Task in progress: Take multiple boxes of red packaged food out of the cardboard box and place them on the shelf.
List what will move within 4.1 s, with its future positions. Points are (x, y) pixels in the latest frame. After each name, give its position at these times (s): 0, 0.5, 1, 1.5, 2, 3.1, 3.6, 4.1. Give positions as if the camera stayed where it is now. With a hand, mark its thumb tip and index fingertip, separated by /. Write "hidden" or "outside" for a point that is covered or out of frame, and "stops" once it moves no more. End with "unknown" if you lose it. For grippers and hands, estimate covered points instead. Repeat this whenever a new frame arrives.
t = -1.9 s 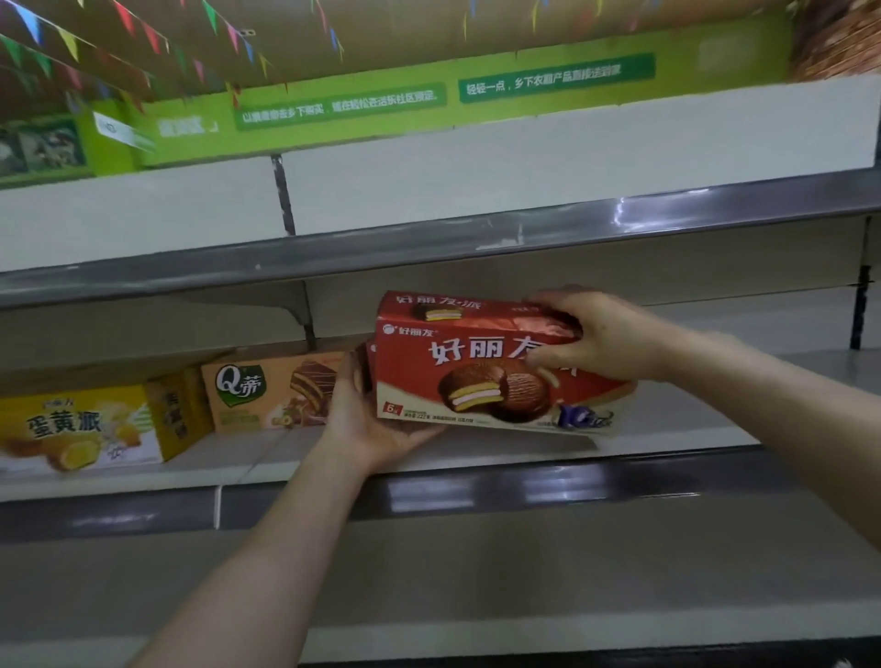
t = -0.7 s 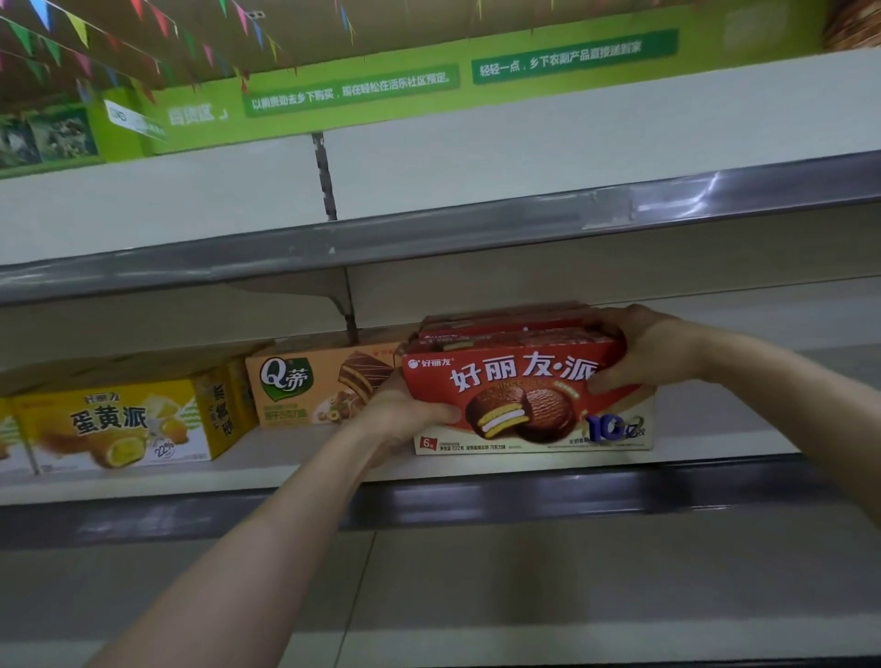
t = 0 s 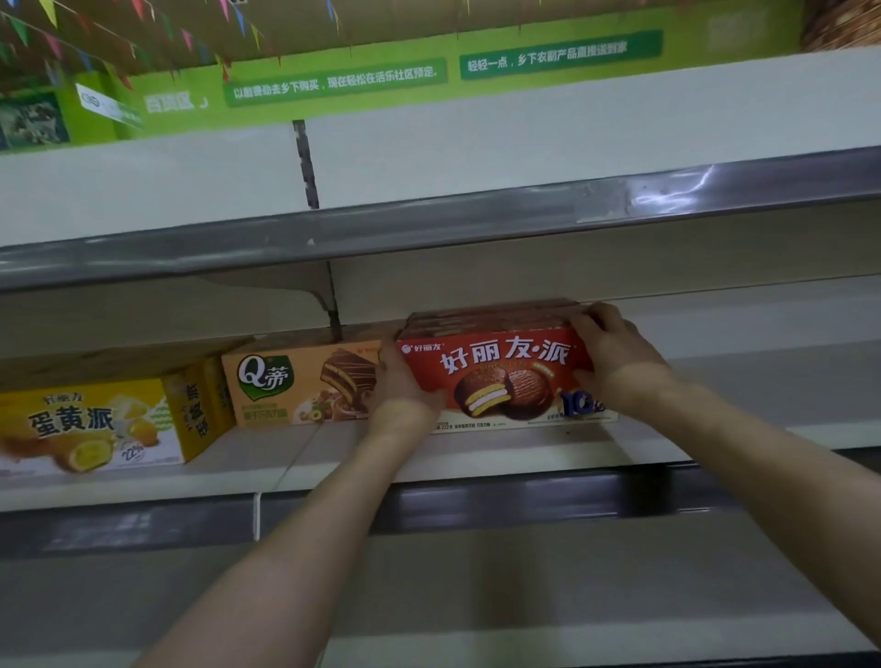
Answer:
red Choco Pie box: (502, 376) (506, 371) (523, 374) (454, 398) stops
left hand: (449, 387)/(391, 331) (477, 408)/(455, 317) (452, 368)/(418, 331) outside unknown
right hand: (573, 372)/(569, 308) (536, 421)/(530, 395) (509, 404)/(500, 403) outside outside unknown

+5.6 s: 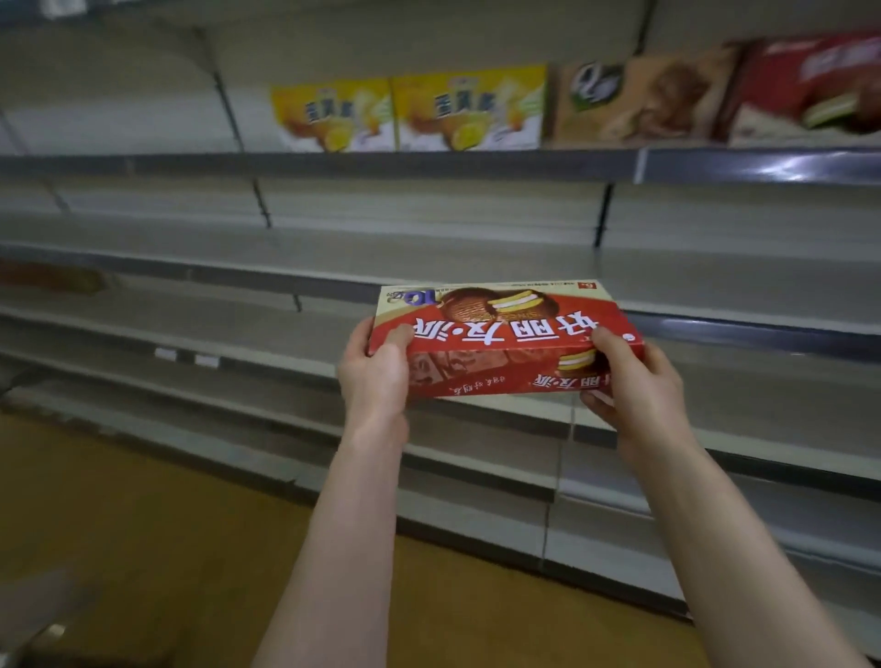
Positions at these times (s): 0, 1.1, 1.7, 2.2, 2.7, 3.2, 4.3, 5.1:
red Choco Pie box: (502, 335) outside outside outside outside outside outside outside
left hand: (406, 321)/(383, 310) (766, 21)/(754, 85) outside/(837, 40) (848, 39)/(813, 81) outside/(806, 61) outside/(803, 78) outside (803, 46)/(782, 4)
right hand: (601, 326)/(612, 326) outside outside outside outside outside outside outside

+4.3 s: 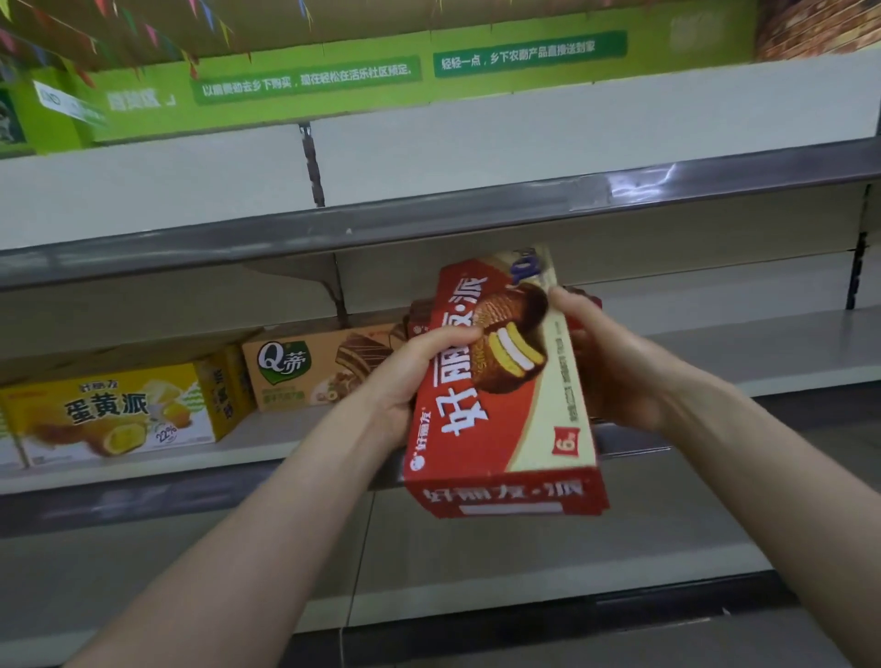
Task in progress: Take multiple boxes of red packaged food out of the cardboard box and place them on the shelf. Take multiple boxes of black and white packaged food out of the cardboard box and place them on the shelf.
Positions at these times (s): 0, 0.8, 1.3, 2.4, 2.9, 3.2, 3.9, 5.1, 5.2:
red Choco Pie box: (502, 383) (499, 363) (515, 370) (515, 361) (498, 357) stops
left hand: (489, 343)/(489, 359) (415, 347)/(396, 306) (463, 390)/(431, 350) (472, 381)/(445, 315) (268, 574)/(234, 554) outside unknown
right hand: (544, 303)/(516, 355) (593, 353)/(598, 334) (576, 380)/(584, 337) (544, 373)/(532, 331) (353, 542)/(334, 523) outside unknown

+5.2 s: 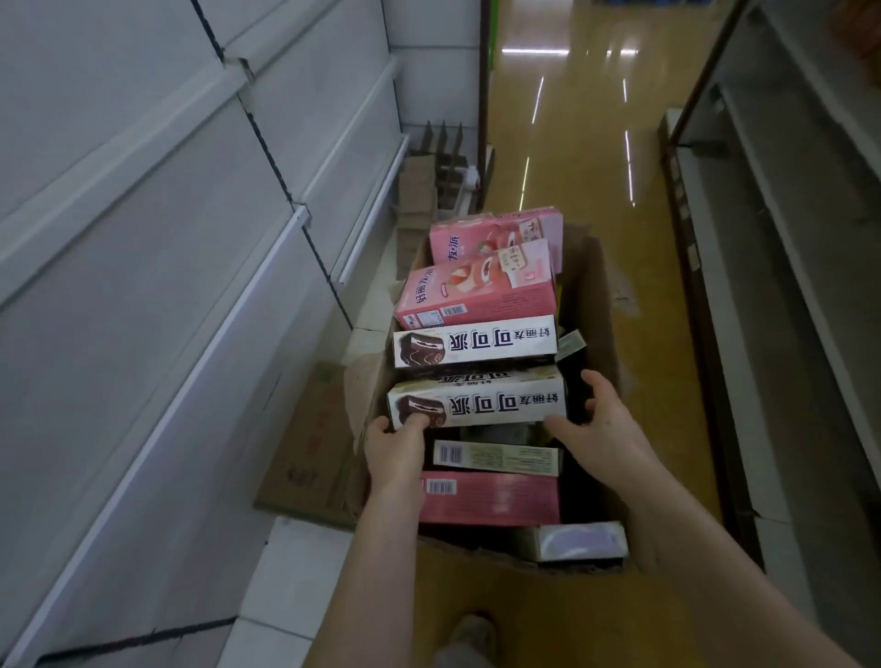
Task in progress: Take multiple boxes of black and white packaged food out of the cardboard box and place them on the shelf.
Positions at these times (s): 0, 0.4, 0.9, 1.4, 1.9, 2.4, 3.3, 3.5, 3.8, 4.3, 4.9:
black and white cocoa pie box: (476, 399) (473, 394) (500, 397) (672, 482) hidden hidden hidden hidden hidden hidden hidden
left hand: (429, 421)/(395, 417) (418, 380)/(414, 393) (432, 391)/(437, 397) (563, 403)/(560, 408) outside unknown
right hand: (545, 412)/(584, 362) (533, 378)/(561, 364) (562, 376)/(575, 365) (788, 473)/(794, 458) unknown

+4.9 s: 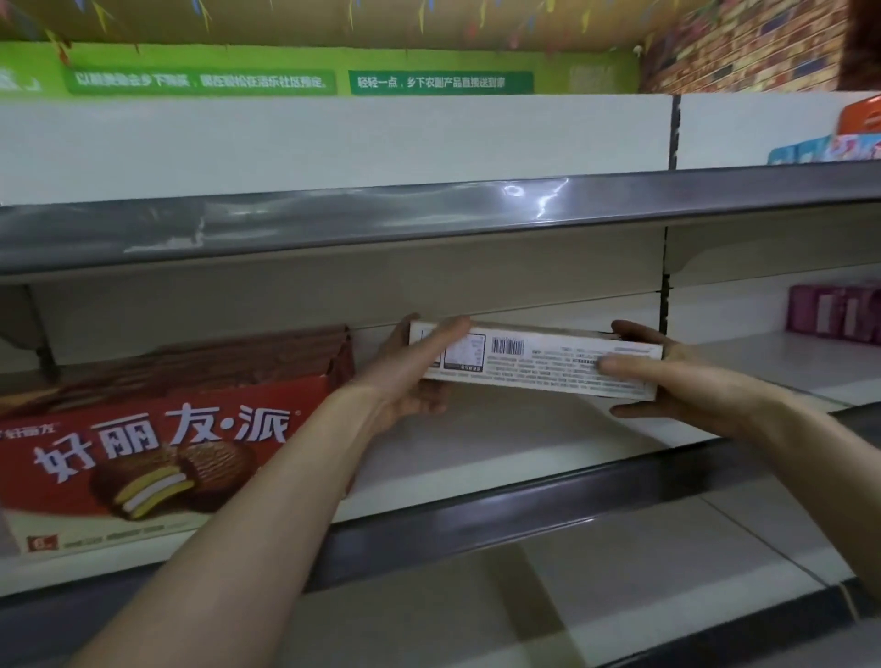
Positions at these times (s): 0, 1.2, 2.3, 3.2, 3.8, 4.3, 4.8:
black and white cocoa pie box: (534, 361) (523, 368) (469, 358) (451, 354) (453, 353) (461, 356) (492, 416)
left hand: (479, 322)/(451, 336) (486, 344)/(495, 357) (406, 360)/(400, 349) (426, 377)/(386, 313) (408, 363)/(407, 317) (424, 355)/(411, 343) (257, 657)/(248, 623)
right hand: (589, 381)/(597, 328) (626, 306)/(575, 343) (521, 354)/(528, 354) (502, 360)/(524, 300) (481, 360)/(458, 323) (465, 348)/(457, 328) (338, 629)/(332, 641)

